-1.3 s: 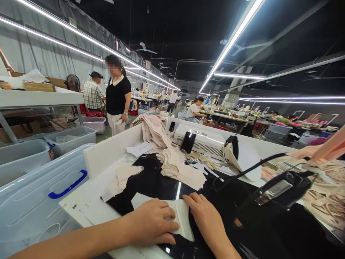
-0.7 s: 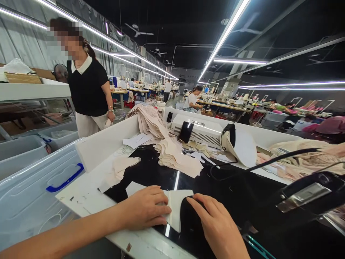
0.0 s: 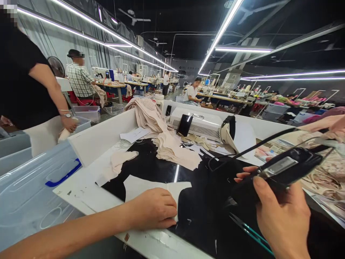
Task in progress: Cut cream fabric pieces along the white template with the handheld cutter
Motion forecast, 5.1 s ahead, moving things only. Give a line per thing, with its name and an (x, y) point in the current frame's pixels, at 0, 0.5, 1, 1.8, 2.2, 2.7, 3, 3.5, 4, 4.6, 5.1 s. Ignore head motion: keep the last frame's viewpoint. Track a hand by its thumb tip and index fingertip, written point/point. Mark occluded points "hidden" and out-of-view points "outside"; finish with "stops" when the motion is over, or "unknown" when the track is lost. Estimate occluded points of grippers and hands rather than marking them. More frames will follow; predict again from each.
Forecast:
cream fabric piece with white template: (159, 194) (158, 194) (157, 195) (155, 195) (155, 194) (154, 194) (154, 194) (155, 194) (149, 198) (142, 198) (140, 197)
black handheld electric cutter: (275, 176) (252, 201) (239, 195) (238, 194) (238, 194) (238, 194) (236, 193) (233, 192) (249, 190) (226, 167) (222, 166)
left hand: (177, 223)/(170, 220) (179, 218)/(176, 221) (180, 219)/(178, 219) (178, 229)/(177, 216) (176, 227)/(175, 221) (178, 227)/(178, 218) (177, 227)/(178, 217) (177, 227)/(179, 219) (164, 224)/(169, 221) (178, 202)/(181, 198) (178, 203)/(182, 200)
right hand: (253, 173)/(261, 167) (225, 201)/(230, 183) (211, 193)/(220, 179) (210, 192)/(221, 179) (211, 189)/(223, 177) (211, 190)/(221, 178) (208, 187)/(220, 177) (207, 188)/(218, 177) (221, 186)/(231, 175) (210, 163)/(217, 164) (207, 163)/(213, 160)

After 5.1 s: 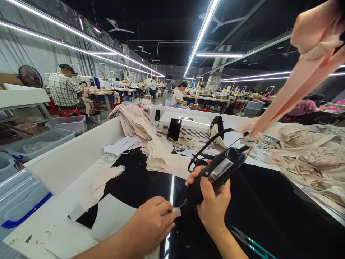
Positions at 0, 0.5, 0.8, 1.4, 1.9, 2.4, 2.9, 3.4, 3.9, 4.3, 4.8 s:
black handheld electric cutter: (216, 175) (216, 176) (217, 175) (215, 175) (222, 180) (222, 183) (226, 186) (229, 188) (215, 178) (210, 179) (217, 180)
left hand: (174, 223)/(179, 218) (175, 223)/(179, 219) (175, 223)/(179, 220) (176, 223)/(180, 221) (176, 223)/(179, 220) (168, 223)/(172, 219) (165, 218)/(167, 229) (165, 221)/(173, 223) stops
right hand: (200, 174)/(206, 169) (200, 176)/(208, 168) (200, 175)/(208, 167) (199, 174)/(205, 172) (202, 180)/(210, 171) (202, 183)/(212, 173) (206, 186)/(217, 176) (206, 188)/(217, 177) (197, 178)/(207, 170) (193, 179)/(202, 169) (199, 179)/(209, 171)

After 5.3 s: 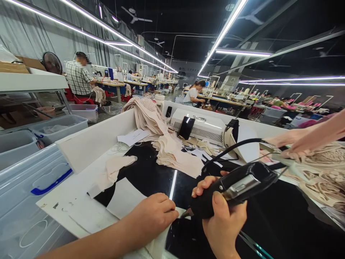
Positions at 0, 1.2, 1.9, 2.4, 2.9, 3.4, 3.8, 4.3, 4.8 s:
cream fabric piece with white template: (141, 209) (142, 209) (142, 208) (143, 208) (143, 208) (144, 208) (144, 208) (148, 206) (147, 206)
black handheld electric cutter: (234, 189) (243, 193) (247, 211) (248, 219) (250, 214) (227, 192) (229, 198) (231, 203) (230, 203)
left hand: (173, 213)/(178, 217) (159, 215)/(169, 217) (154, 218)/(164, 221) (160, 222)/(167, 221) outside/(177, 227) outside/(177, 228) (155, 228)/(166, 222) (156, 222)/(170, 220) (155, 231)/(166, 223)
right hand: (211, 186)/(221, 177) (218, 189)/(230, 179) (215, 204)/(233, 194) (213, 210)/(232, 197) (218, 207)/(235, 193) (202, 188)/(215, 179) (201, 194)/(217, 184) (202, 198)/(218, 186) (201, 198)/(219, 188)

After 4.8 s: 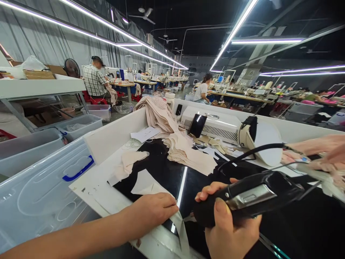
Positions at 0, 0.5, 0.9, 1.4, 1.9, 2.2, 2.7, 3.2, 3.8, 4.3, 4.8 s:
black handheld electric cutter: (245, 199) (244, 198) (250, 195) (236, 183) (234, 184) (232, 183) (226, 182) (227, 181) (228, 181) (237, 190) (246, 199)
left hand: (167, 221)/(178, 215) (169, 215)/(175, 217) (166, 221)/(175, 220) (169, 220)/(177, 220) (168, 219)/(177, 218) (167, 219)/(176, 216) (165, 226)/(175, 217) (168, 221)/(178, 219) (167, 218)/(175, 216) (162, 220)/(175, 218) (167, 214)/(174, 213)
right hand: (214, 192)/(233, 184) (214, 193)/(232, 183) (215, 186)/(236, 177) (209, 179)/(225, 171) (208, 179)/(223, 173) (208, 179)/(221, 174) (205, 178)/(218, 171) (204, 177)/(217, 170) (205, 178)/(217, 172) (211, 184)/(226, 176) (215, 198)/(230, 184)

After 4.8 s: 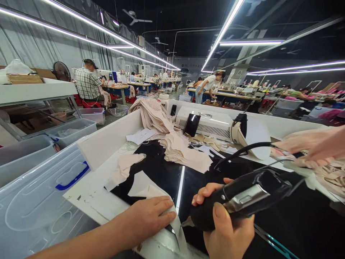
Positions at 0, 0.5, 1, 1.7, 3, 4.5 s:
cream fabric piece with white template: (157, 199) (158, 200) (158, 202) (158, 202) (158, 210) (157, 208)
black handheld electric cutter: (241, 197) (243, 198) (234, 189) (232, 189) (262, 205) (254, 207)
left hand: (166, 217)/(174, 216) (169, 225)/(177, 224) (169, 226)/(177, 229) (169, 226)/(177, 228) (164, 212)/(174, 219) (175, 226)/(184, 231)
right hand: (212, 198)/(226, 183) (213, 199)/(227, 183) (208, 185)/(224, 175) (206, 186)/(221, 176) (234, 199)/(244, 186) (226, 204)/(236, 188)

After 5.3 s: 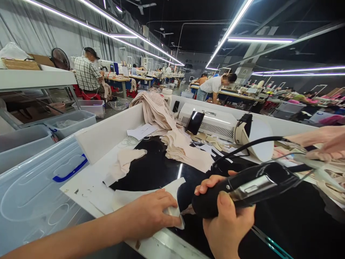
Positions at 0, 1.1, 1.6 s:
cream fabric piece with white template: (156, 201) (166, 226) (166, 226)
black handheld electric cutter: (244, 189) (250, 197) (250, 196)
left hand: (169, 217)/(181, 226) (174, 226)/(181, 230) (170, 221)/(177, 222)
right hand: (217, 184)/(231, 175) (222, 193)/(233, 181) (222, 192)/(234, 180)

